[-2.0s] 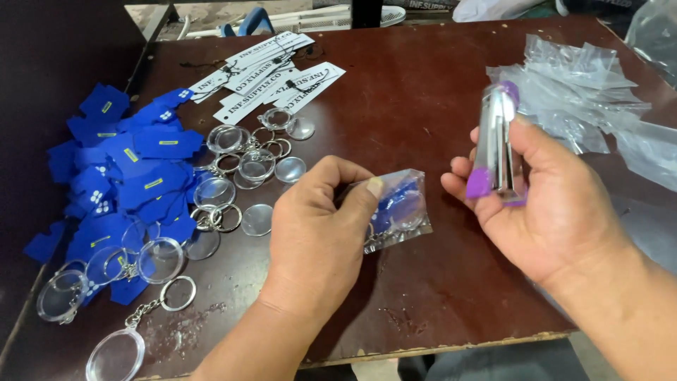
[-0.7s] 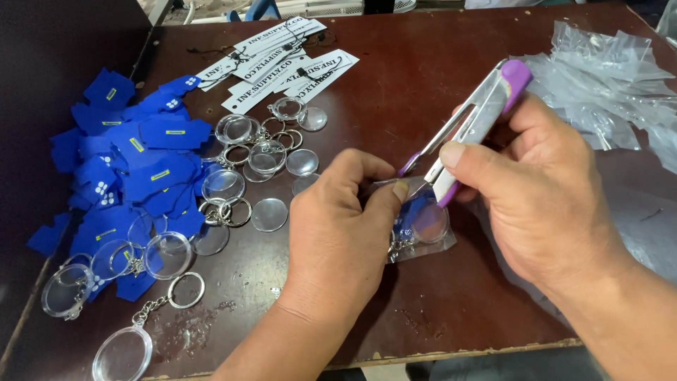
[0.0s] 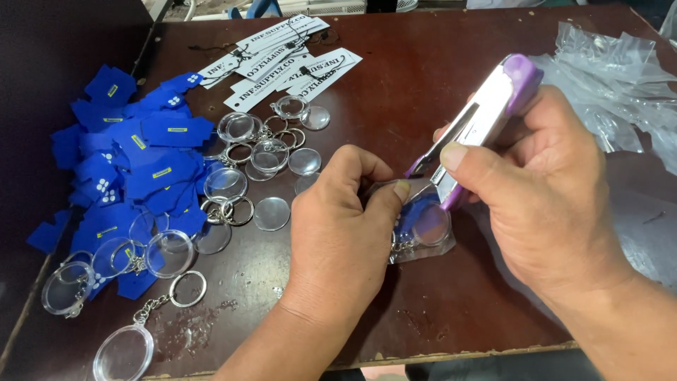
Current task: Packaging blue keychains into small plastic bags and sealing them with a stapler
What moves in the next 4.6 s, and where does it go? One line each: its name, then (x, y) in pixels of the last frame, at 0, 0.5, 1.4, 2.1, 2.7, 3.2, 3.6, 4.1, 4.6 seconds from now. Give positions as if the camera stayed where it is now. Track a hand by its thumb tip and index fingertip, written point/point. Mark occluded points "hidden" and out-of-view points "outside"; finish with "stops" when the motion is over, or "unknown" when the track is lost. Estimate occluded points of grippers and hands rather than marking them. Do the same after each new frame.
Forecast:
purple and chrome stapler: (478, 129) (505, 124) (451, 140) stops
left hand: (400, 188)/(389, 194) (399, 190)/(388, 192) (391, 184)/(391, 184) (403, 193)/(398, 199) stops
right hand: (448, 153)/(472, 114) (502, 127)/(502, 125) (450, 171)/(439, 146) (428, 205)/(419, 175) (428, 204)/(418, 180) (427, 201)/(418, 177) (423, 201)/(414, 183) stops

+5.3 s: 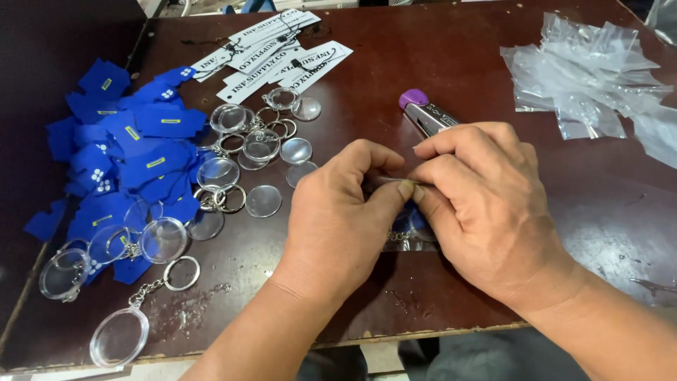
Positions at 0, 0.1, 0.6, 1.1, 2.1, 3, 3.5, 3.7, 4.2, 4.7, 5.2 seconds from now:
purple and chrome stapler: (432, 120) (432, 120) (432, 120) (432, 120) (432, 120) (432, 120) (432, 120) (432, 120) (432, 119) (498, 83) (504, 117)
left hand: (406, 187)/(402, 175) (408, 186)/(401, 190) (400, 183)/(397, 191) (395, 183)/(395, 188) (401, 182)/(400, 189) (409, 186)/(400, 195) (411, 185)/(405, 190) (402, 184)/(397, 191) stops
right hand: (415, 185)/(419, 183) (419, 184)/(422, 184) (427, 181)/(420, 159) (447, 164)/(437, 144) (417, 188)/(416, 166) (427, 173)/(430, 186) (424, 175)/(429, 189) (451, 164)/(446, 135) (423, 138)/(436, 119) (492, 86)/(496, 89) (485, 121)/(489, 97)

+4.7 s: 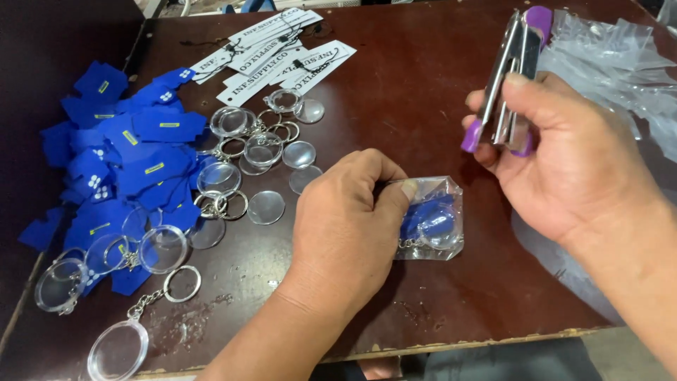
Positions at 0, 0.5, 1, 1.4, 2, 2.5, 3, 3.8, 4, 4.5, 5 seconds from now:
purple and chrome stapler: (510, 85) (516, 119) (497, 118) (473, 107) (469, 124) (455, 138) (437, 137) (428, 134) (424, 134) (422, 132) (429, 116)
small bag containing a blue keychain: (422, 218) (422, 217) (423, 218) (422, 219) (422, 218) (423, 221) (422, 219) (418, 226) (421, 228) (422, 232) (412, 209)
left hand: (401, 185)/(400, 195) (403, 185)/(399, 194) (406, 184)/(400, 194) (404, 186)/(400, 194) (407, 185)/(398, 195) (406, 187)/(398, 198) (400, 184)/(395, 189) (404, 188)/(405, 187) (401, 194)/(406, 193) (405, 193)/(412, 187) (381, 186)/(401, 173)
right hand: (503, 87)/(507, 91) (496, 124)/(499, 99) (474, 94)/(488, 103) (459, 90)/(485, 110) (439, 114)/(474, 106) (444, 83)/(464, 126) (427, 82)/(444, 130) (419, 80)/(431, 131) (412, 81)/(419, 131) (402, 86)/(420, 138) (409, 107)/(426, 123)

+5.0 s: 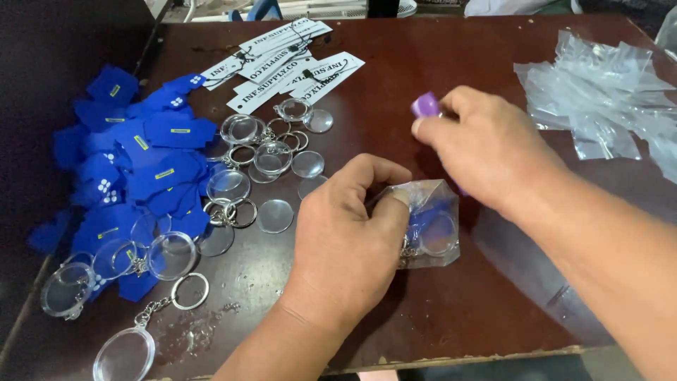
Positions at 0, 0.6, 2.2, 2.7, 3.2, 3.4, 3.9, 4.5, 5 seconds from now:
purple and chrome stapler: (439, 132) (440, 174) stops
small bag containing a blue keychain: (421, 223) (417, 216) hidden hidden (601, 177) (592, 173) (586, 167) (653, 187) (653, 187)
pile of small clear plastic bags: (594, 93) (594, 93) (594, 93) (594, 93) (577, 77) (563, 76) (551, 70) stops
left hand: (391, 200)/(410, 187) (396, 194)/(396, 190) (409, 190)/(413, 198) (410, 193)/(415, 205) (409, 193)/(416, 207) (410, 193)/(416, 206) (411, 194)/(416, 209) (410, 198)/(415, 208) (395, 189)/(398, 176)
right hand: (419, 122)/(433, 137) (455, 206)/(453, 157) unknown

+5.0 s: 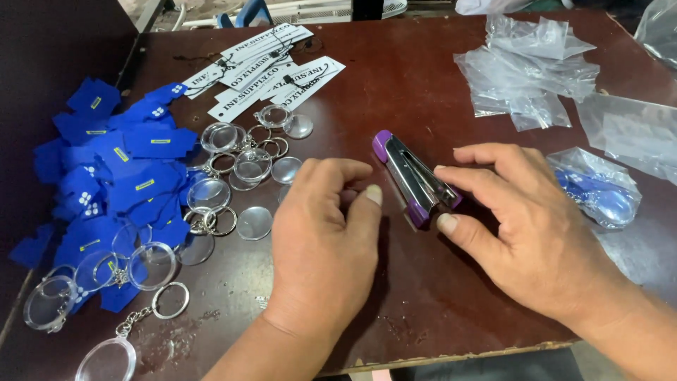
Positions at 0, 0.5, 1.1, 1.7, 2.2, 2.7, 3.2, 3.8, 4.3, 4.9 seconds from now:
left hand: (368, 194)/(371, 181) (373, 198)/(373, 181) (371, 199)/(374, 185) (368, 197)/(372, 186) (370, 197)/(373, 186) (371, 199)/(374, 190) (369, 202)/(372, 191) (371, 203)/(374, 191) (370, 204)/(375, 194) (380, 203)/(380, 198)
right hand: (446, 218)/(443, 172) (476, 202)/(497, 147) (489, 190)/(493, 144) (468, 186)/(491, 137) (468, 215)/(462, 156) (454, 225)/(448, 165) (444, 222)/(442, 168) (448, 221)/(448, 157) (448, 217)/(451, 153) (476, 193)/(470, 159)

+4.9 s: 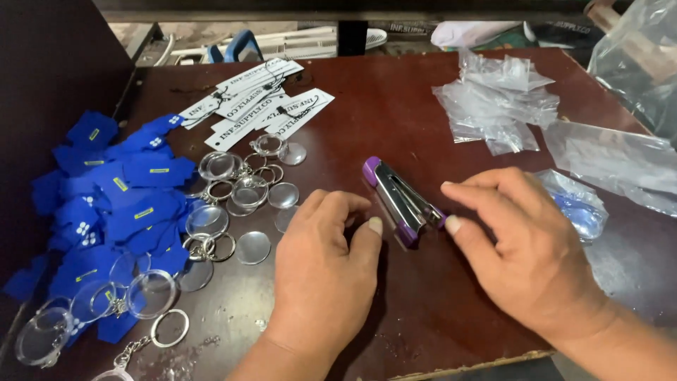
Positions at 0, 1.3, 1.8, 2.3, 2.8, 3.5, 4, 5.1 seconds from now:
empty clear plastic bag: hidden (497, 112) (423, 212) (406, 203) (407, 205) (387, 203) (406, 224) (422, 203)
left hand: (371, 227)/(371, 222) (373, 230)/(373, 201) (392, 244)/(379, 225) (370, 213)/(364, 222) (371, 201)/(357, 216) (364, 201)/(360, 216) (376, 224)/(380, 227) (363, 215)/(367, 216)
right hand: (456, 216)/(450, 186) (523, 114)/(524, 111) (445, 196)/(438, 187) (441, 185)/(440, 188) (442, 187)/(437, 197) (425, 228)/(418, 195) (433, 220)/(423, 231) (473, 181)/(478, 181)

